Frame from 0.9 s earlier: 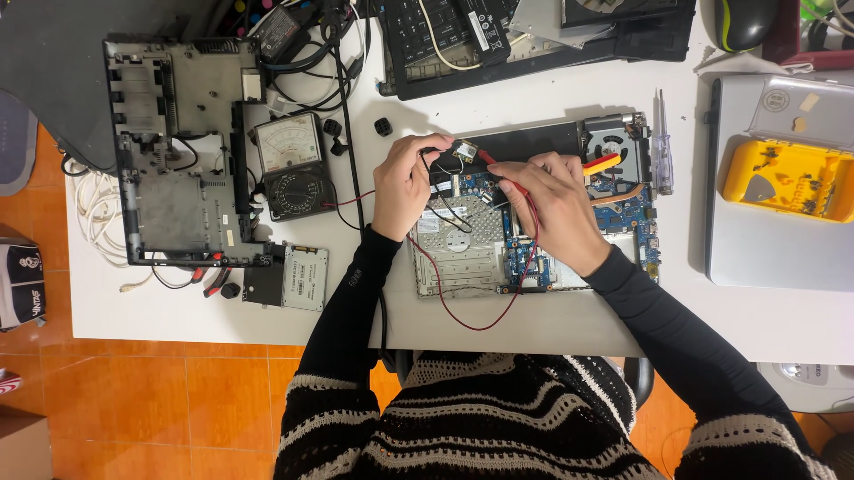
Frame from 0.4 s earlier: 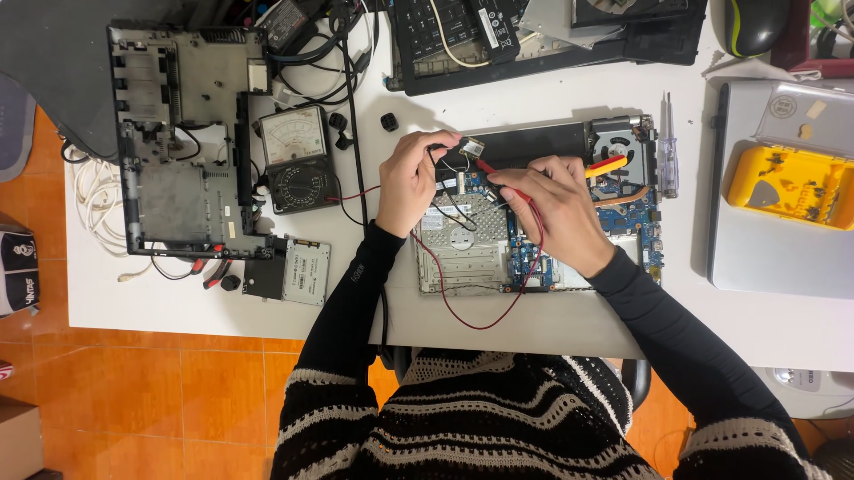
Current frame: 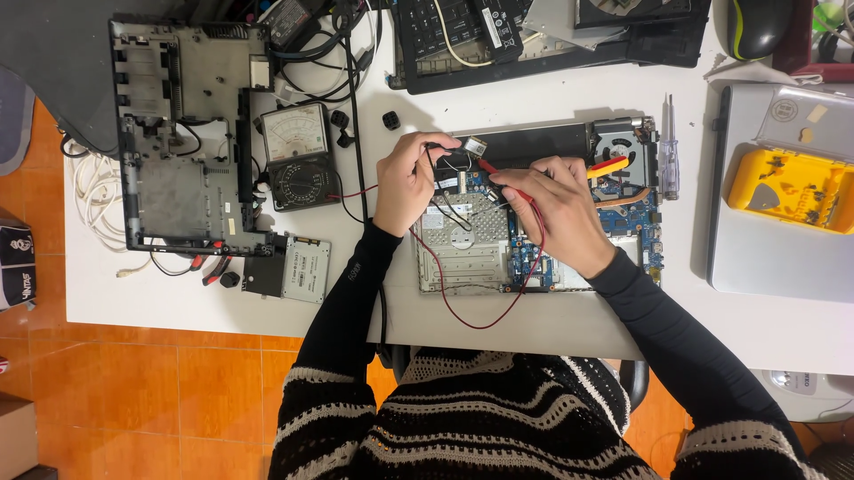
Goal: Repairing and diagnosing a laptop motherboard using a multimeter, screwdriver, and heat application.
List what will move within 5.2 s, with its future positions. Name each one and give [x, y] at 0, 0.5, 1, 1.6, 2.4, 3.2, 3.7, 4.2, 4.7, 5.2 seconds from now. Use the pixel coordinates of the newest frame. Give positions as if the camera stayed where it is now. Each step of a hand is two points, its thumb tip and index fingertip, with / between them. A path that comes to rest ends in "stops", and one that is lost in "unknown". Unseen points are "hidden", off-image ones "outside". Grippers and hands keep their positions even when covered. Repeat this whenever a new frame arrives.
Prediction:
red multimeter probe: [498, 175] [499, 176] [497, 174] [492, 176] [470, 210] stops
left hand: [429, 141]/[447, 140] [427, 141]/[442, 140] [425, 141]/[445, 138] [425, 146]/[435, 155] [429, 148]/[435, 156] [439, 155]/[444, 156] [435, 150]/[445, 155] stops
right hand: [502, 196]/[496, 178] [503, 196]/[496, 179] [505, 193]/[497, 179] [499, 195]/[493, 180] [474, 232]/[466, 218] [484, 225]/[477, 215] [483, 228]/[474, 218] [481, 230]/[471, 216] stops

